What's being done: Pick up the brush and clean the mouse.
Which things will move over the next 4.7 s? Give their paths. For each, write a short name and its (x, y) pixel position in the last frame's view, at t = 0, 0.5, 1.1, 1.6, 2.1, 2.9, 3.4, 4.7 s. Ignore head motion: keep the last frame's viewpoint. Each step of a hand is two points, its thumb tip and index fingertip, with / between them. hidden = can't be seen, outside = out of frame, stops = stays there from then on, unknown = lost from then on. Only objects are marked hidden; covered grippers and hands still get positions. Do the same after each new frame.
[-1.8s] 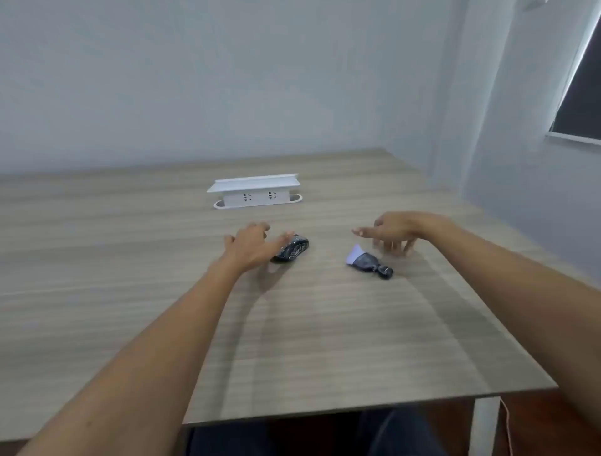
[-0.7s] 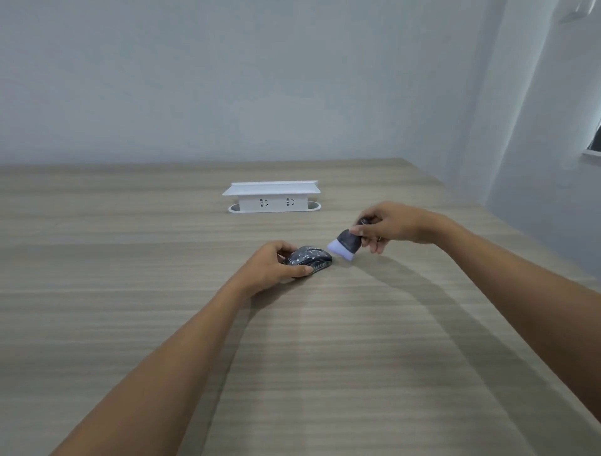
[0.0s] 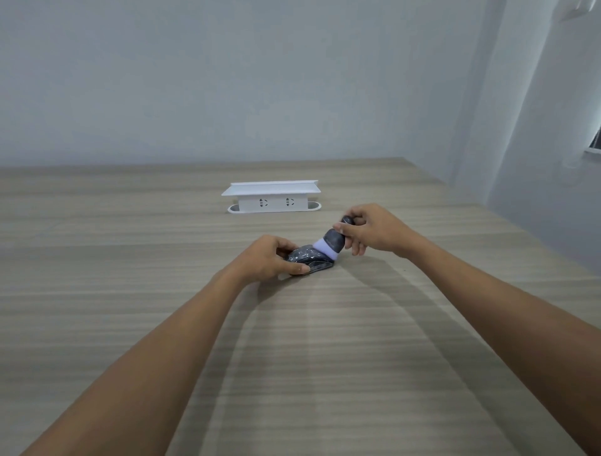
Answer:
right hand: (338, 225)/(345, 232) (333, 223)/(341, 229) (332, 220)/(340, 230) (338, 224)/(345, 234) (326, 219)/(333, 232) (348, 231)/(351, 245) (343, 229)/(346, 243) (349, 234)/(347, 249)

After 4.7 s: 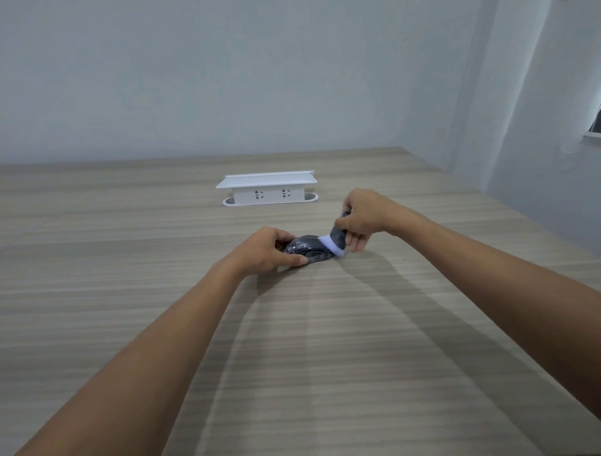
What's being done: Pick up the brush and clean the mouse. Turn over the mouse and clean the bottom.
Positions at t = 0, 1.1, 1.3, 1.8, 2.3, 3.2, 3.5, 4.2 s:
dark-handled brush with pale lavender bristles: (339, 235) (319, 235) (338, 233) (339, 232) (329, 226) (336, 226) (338, 235) (340, 245)
left hand: (306, 259)/(305, 248) (305, 260)/(305, 249) (307, 259)/(306, 247) (307, 259)/(306, 247) (306, 259)/(305, 248) (298, 263)/(307, 246) (292, 258)/(296, 232) (301, 262)/(311, 233)
right hand: (347, 223)/(345, 238) (330, 225)/(330, 236) (345, 221)/(345, 231) (339, 217)/(344, 223) (329, 214)/(335, 219) (337, 213)/(340, 217) (337, 221)/(340, 226) (348, 244)/(348, 255)

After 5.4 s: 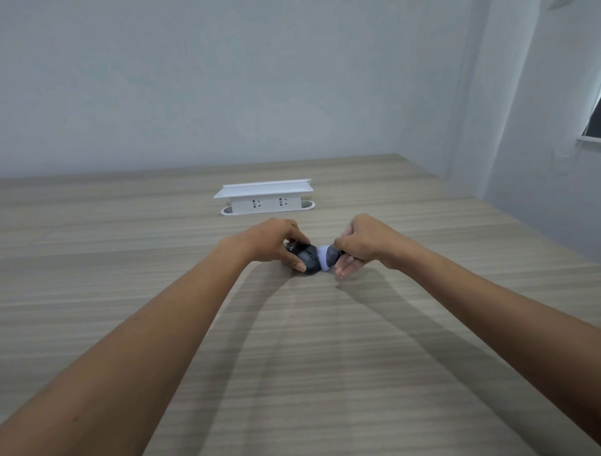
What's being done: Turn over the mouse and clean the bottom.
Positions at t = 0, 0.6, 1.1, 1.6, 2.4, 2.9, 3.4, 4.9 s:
black computer mouse: (305, 258) (306, 257) (305, 256) (307, 257) (296, 265) (295, 262) (292, 262) (288, 261)
dark-handled brush with pale lavender bristles: (334, 255) (332, 250) (329, 249) (337, 242) (323, 254) (328, 244) (316, 245) (314, 252)
left hand: (304, 266)/(309, 242) (304, 266)/(309, 242) (304, 266)/(309, 242) (304, 267)/(308, 241) (304, 253)/(280, 266) (306, 271)/(287, 267) (297, 275)/(286, 264) (296, 274)/(287, 265)
right hand: (346, 251)/(337, 264) (339, 251)/(335, 260) (337, 249)/(333, 256) (345, 245)/(343, 253) (335, 245)/(330, 257) (338, 232)/(337, 237) (324, 239)/(323, 240) (333, 252)/(326, 253)

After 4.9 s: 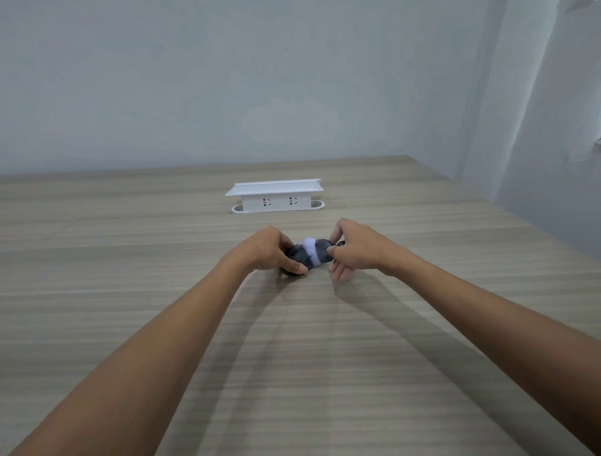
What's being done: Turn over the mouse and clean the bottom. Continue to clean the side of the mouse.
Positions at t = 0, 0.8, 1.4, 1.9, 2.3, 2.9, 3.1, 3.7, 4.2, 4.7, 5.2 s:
black computer mouse: (298, 259) (299, 259) (300, 259) (299, 258) (301, 258) (299, 258) (299, 256) (305, 258) (304, 258) (310, 262) (310, 263)
dark-handled brush with pale lavender bristles: (324, 250) (333, 249) (336, 250) (332, 257) (337, 257) (326, 258) (319, 266) (331, 238) (327, 233) (324, 233) (314, 235)
left hand: (305, 271)/(296, 263) (305, 253)/(300, 255) (304, 254)/(300, 253) (303, 255)/(300, 252) (304, 255)/(299, 252) (303, 255)/(299, 252) (303, 255)/(299, 252) (313, 267)/(306, 260) (307, 270)/(298, 258) (304, 274)/(309, 259) (302, 276)/(313, 258)
right hand: (343, 251)/(335, 251) (345, 250)/(343, 261) (346, 252)/(345, 262) (340, 261)/(338, 270) (345, 260)/(340, 262) (335, 261)/(329, 263) (331, 266)/(324, 269) (337, 233)/(343, 237) (333, 226)/(339, 233) (328, 225)/(333, 232) (317, 225)/(321, 235)

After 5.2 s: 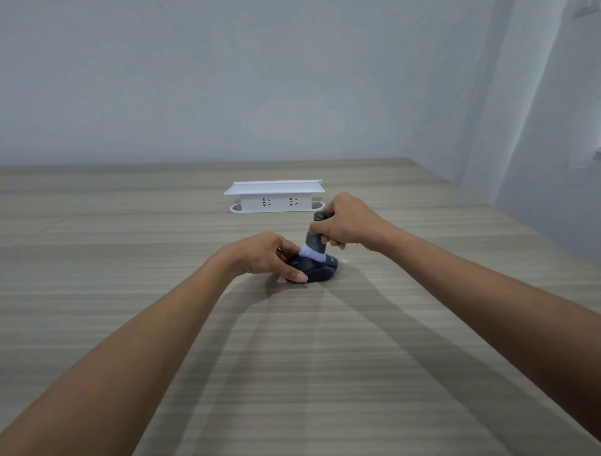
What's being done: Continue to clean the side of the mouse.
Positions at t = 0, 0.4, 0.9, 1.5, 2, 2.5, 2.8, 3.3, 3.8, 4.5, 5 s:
dark-handled brush with pale lavender bristles: (316, 239) (321, 237) (325, 239) (317, 247) (339, 248) (329, 255) (340, 253) (331, 259) (335, 257) (353, 245) (351, 258)
left hand: (303, 282)/(315, 262) (303, 281)/(309, 262) (302, 281)/(308, 263) (304, 280)/(311, 267) (303, 282)/(307, 263) (304, 280)/(306, 263) (306, 279)/(307, 265) (313, 275)/(306, 267) (315, 274)/(308, 266) (306, 281)/(317, 259) (300, 271)/(299, 238)
right hand: (320, 229)/(324, 239) (323, 228)/(328, 238) (327, 227)/(330, 238) (325, 237)/(327, 247) (345, 244)/(346, 255) (340, 251)/(343, 259) (351, 248)/(352, 263) (344, 256)/(345, 273) (351, 256)/(351, 275) (364, 236)/(363, 242) (360, 248)/(360, 257)

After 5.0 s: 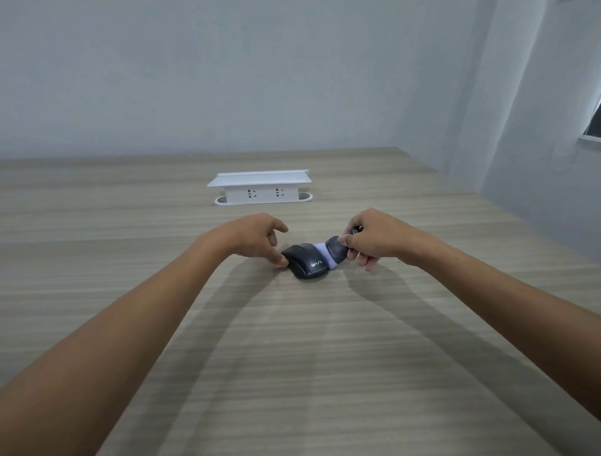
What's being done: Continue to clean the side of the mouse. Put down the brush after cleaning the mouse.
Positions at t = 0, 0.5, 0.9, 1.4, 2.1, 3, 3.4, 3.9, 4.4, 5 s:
dark-handled brush with pale lavender bristles: (337, 248) (330, 259) (321, 249) (324, 239) (311, 237) (332, 254) (332, 254) (324, 258) (328, 259) (313, 268)
left hand: (286, 263)/(285, 229) (304, 252)/(292, 250) (291, 260)/(292, 247) (290, 259)/(298, 247) (292, 258)/(301, 250) (293, 256)/(294, 243) stops
right hand: (347, 238)/(346, 247) (343, 246)/(341, 257) (335, 244)/(338, 254) (330, 225)/(331, 231) (315, 226)/(315, 229) (340, 258)/(342, 260) (335, 260)/(329, 264) (336, 263)/(325, 271) (331, 263)/(326, 267) (326, 266)/(320, 274)

